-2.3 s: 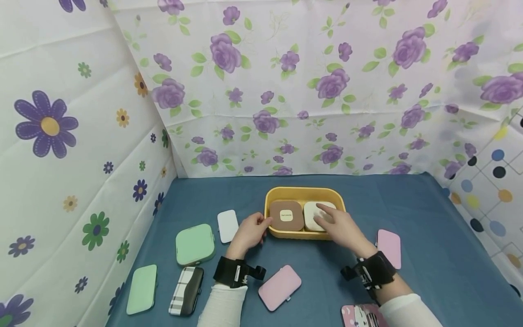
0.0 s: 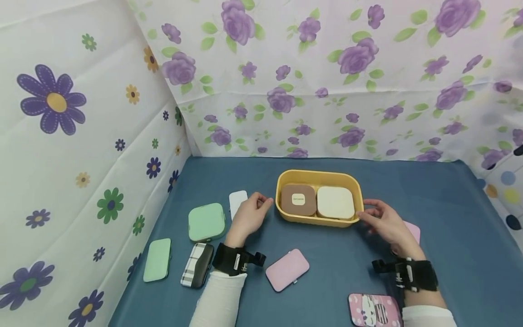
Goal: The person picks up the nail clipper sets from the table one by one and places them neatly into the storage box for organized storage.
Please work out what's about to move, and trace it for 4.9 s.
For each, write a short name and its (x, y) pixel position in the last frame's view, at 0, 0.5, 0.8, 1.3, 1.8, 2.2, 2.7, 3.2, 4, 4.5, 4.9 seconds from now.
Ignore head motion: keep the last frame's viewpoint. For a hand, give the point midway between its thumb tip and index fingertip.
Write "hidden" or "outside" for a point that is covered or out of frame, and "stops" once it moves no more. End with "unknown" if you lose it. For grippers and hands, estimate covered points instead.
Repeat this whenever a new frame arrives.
mint green square case: (206, 223) (206, 223) (206, 223) (208, 223) (208, 223) (209, 223) (211, 220) (212, 220) (210, 218) (206, 209) (204, 201)
left hand: (266, 200) (235, 193) (207, 197) (198, 206) (201, 211) (201, 211) (198, 200) (197, 199) (203, 202) (196, 198) (194, 189)

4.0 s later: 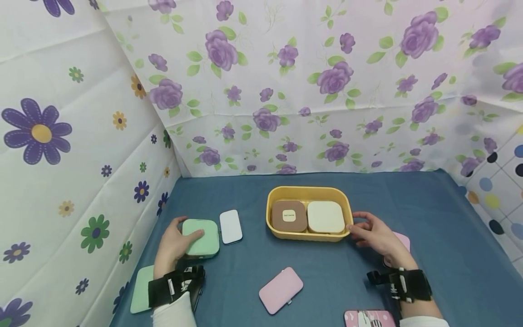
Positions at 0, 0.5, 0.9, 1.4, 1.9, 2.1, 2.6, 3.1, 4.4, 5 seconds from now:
mint green square case: (200, 238) (195, 229) (193, 220) (212, 209) (254, 202) (273, 203) (301, 203) (316, 208) (324, 211) (328, 211)
left hand: (193, 222) (185, 218) (183, 209) (201, 202) (242, 197) (259, 197) (287, 194) (300, 197) (311, 203) (315, 207)

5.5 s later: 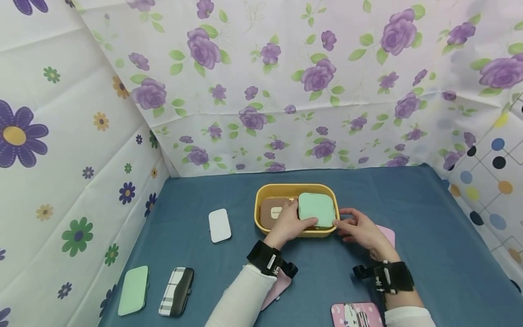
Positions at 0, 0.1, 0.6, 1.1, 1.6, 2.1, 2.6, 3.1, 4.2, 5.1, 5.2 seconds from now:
left hand: (304, 206) (304, 207) (302, 208) (300, 206) (297, 202) (257, 201) (217, 207) (220, 215) (220, 218) (225, 217) (225, 217)

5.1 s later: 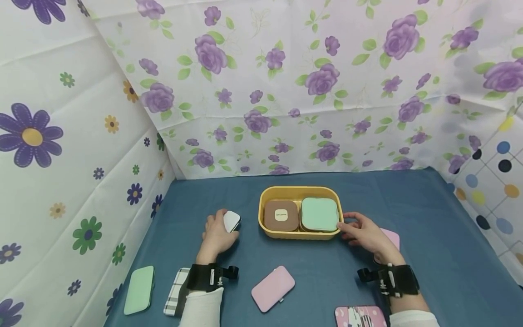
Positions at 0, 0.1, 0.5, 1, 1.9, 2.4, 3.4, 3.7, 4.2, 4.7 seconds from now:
small white rectangular case: (228, 223) (228, 222) (231, 220) (235, 215) (267, 205) (282, 201) (287, 201) stops
left hand: (229, 219) (229, 218) (232, 215) (236, 211) (266, 201) (279, 198) (285, 200) (288, 202) (284, 206) (283, 207)

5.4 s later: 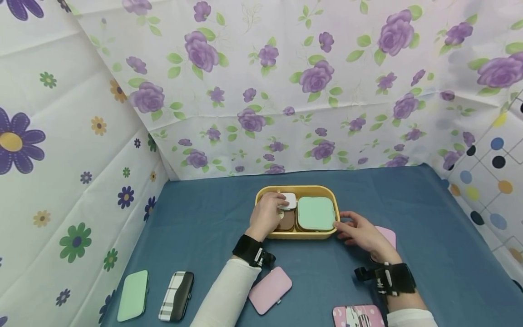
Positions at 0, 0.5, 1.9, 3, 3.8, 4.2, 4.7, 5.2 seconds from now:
left hand: (280, 206) (281, 203) (260, 206) (223, 222) (194, 251) (193, 263) (188, 272) (187, 274)

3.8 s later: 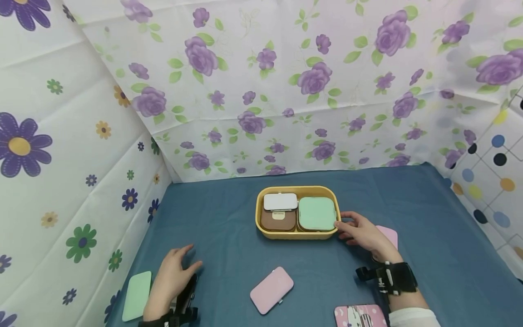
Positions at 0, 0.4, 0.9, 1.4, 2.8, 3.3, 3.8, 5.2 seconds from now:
black and white plaid case: (185, 295) (185, 295) (183, 293) (183, 293) (186, 286) (196, 277) (206, 266) (250, 233)
left hand: (197, 251) (195, 264) (191, 273) (190, 274) (189, 281) (201, 272) (210, 264) (253, 230)

